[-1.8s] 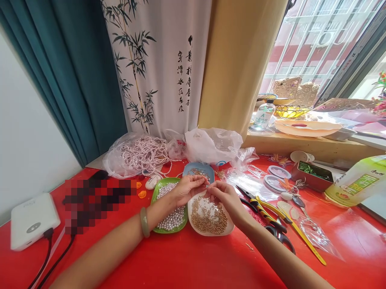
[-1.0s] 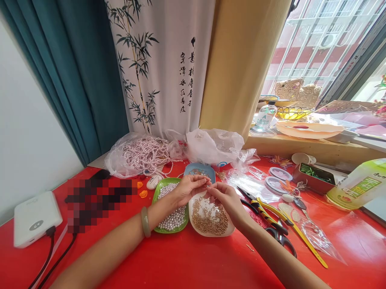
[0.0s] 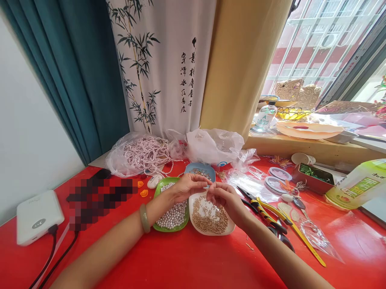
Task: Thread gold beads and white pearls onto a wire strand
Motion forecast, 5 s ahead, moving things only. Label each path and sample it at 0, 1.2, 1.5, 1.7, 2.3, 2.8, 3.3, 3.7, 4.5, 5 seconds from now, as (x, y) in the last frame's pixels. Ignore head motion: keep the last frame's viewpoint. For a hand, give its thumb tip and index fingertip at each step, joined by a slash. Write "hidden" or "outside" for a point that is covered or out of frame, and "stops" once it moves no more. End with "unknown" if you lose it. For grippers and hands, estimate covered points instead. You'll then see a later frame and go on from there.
thin beading wire strand: (209, 189) (207, 186) (207, 185) (207, 186) (208, 186) (208, 187) (208, 187) (209, 188) (223, 185) (224, 186)
left hand: (207, 187)/(211, 184) (206, 183)/(209, 180) (206, 183)/(208, 179) (206, 182)/(208, 180) (207, 184)/(208, 180) (207, 184)/(209, 180) (206, 184)/(209, 181) (208, 186)/(211, 183) (179, 155)/(179, 156) (187, 161)/(187, 162)
right hand: (210, 190)/(211, 196) (208, 187)/(210, 193) (208, 188)/(209, 193) (208, 187)/(209, 193) (209, 188)/(210, 193) (209, 188)/(210, 194) (209, 189)/(210, 193) (210, 187)/(210, 195) (227, 189)/(225, 193) (229, 186)/(226, 189)

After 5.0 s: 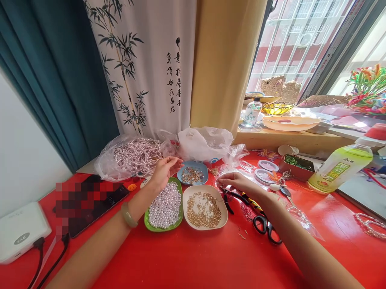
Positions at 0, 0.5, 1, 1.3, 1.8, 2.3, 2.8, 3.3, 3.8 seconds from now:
thin beading wire strand: (215, 181) (200, 182) (209, 173) (207, 174) (202, 182) (201, 185) (200, 186) (200, 185) (200, 181)
left hand: (178, 159)/(178, 160) (201, 175)/(202, 176) (179, 197)/(180, 195) (178, 199)/(181, 197) (193, 180)/(196, 177) (194, 178)/(195, 175) (196, 179)/(196, 177) (198, 183)/(198, 180) (199, 178)/(200, 178)
right hand: (220, 180)/(217, 184) (202, 184)/(200, 187) (210, 173)/(212, 176) (208, 174)/(211, 177) (203, 182)/(205, 186) (200, 188)/(203, 192) (200, 189)/(204, 193) (201, 189)/(204, 193) (202, 181)/(203, 188)

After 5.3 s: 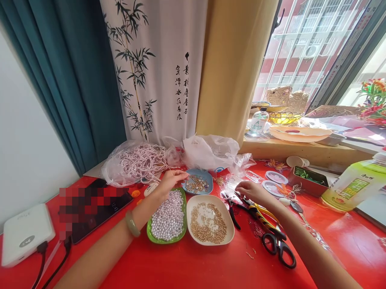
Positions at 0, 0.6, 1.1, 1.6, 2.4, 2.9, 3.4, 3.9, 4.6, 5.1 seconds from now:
thin beading wire strand: (234, 191) (209, 192) (210, 196) (215, 194) (216, 194) (213, 193) (210, 192) (205, 192) stops
small gold bead: hidden hidden hidden hidden hidden (209, 197) (204, 185) (204, 185) (204, 185) hidden
left hand: (189, 175)/(188, 175) (208, 193)/(208, 193) (204, 190)/(204, 192) (201, 204)/(205, 207) (201, 204)/(204, 207) (210, 200)/(209, 199) (205, 187)/(204, 186) (203, 187)/(202, 184) (203, 187)/(202, 184) (206, 188)/(205, 186)
right hand: (239, 189)/(240, 193) (209, 198)/(207, 195) (214, 200)/(214, 204) (219, 197)/(217, 200) (219, 194)/(219, 197) (214, 193)/(215, 195) (213, 192)/(214, 198) (210, 195)/(210, 200) (208, 195)/(208, 199) (206, 191)/(206, 195)

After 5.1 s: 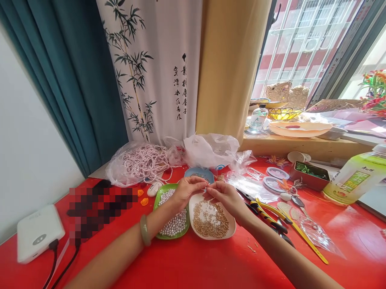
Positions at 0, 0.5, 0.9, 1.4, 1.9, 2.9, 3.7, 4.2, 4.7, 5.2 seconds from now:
thin beading wire strand: (207, 187) (222, 183) (225, 187) (230, 187) (214, 187) (215, 178) (210, 188) stops
left hand: (206, 185)/(206, 184) (188, 167)/(186, 168) (179, 166)/(177, 165) (189, 172)/(187, 171) (209, 182)/(208, 183) (183, 202)/(186, 201) (206, 186)/(206, 183) (202, 183)/(202, 179) stops
right hand: (207, 188)/(207, 192) (221, 185)/(223, 192) (227, 186)/(227, 194) (233, 185)/(233, 190) (217, 189)/(211, 185) (219, 180)/(217, 181) (213, 190)/(211, 194) (214, 193)/(212, 198) stops

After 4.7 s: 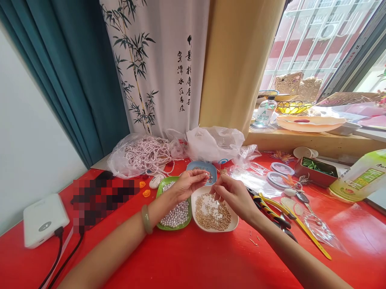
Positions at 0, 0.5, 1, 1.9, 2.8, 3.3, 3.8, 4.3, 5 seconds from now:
thin beading wire strand: (213, 184) (213, 184) (212, 183) (225, 171) (254, 157) (253, 157) (215, 182) (209, 186) (208, 186)
small gold bead: hidden hidden hidden hidden hidden (212, 203) (208, 178) stops
left hand: (206, 177)/(206, 173) (208, 178)/(208, 174) (210, 179)/(211, 178) (213, 217)/(213, 212) (208, 210)/(212, 210) (210, 204)/(212, 207) (208, 182)/(208, 178) stops
right hand: (218, 188)/(216, 194) (218, 187)/(216, 193) (213, 183)/(213, 189) (230, 175)/(229, 174) (258, 157)/(257, 156) (259, 156)/(257, 157) (218, 180)/(218, 184) (211, 188)/(212, 192) (211, 188)/(212, 192)

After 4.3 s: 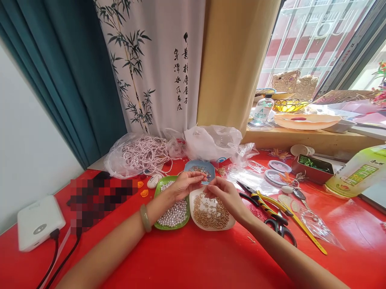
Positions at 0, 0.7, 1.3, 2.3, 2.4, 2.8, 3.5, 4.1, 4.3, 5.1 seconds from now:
white pearl bead: hidden hidden hidden hidden hidden hidden (187, 179) (204, 180) (204, 180) (205, 184)
left hand: (204, 179)/(205, 175) (204, 180)/(204, 176) (203, 180)/(204, 175) (200, 181)/(203, 178) (191, 180)/(194, 179) (178, 180)/(183, 181) (187, 180)/(188, 180) (204, 182)/(204, 179) (204, 183)/(204, 179) (206, 186)/(205, 182)
right hand: (209, 187)/(210, 191) (209, 187)/(210, 191) (209, 187)/(210, 191) (207, 183)/(208, 188) (208, 183)/(208, 187) (209, 181)/(210, 186) (208, 182)/(208, 183) (210, 187)/(211, 193) stops

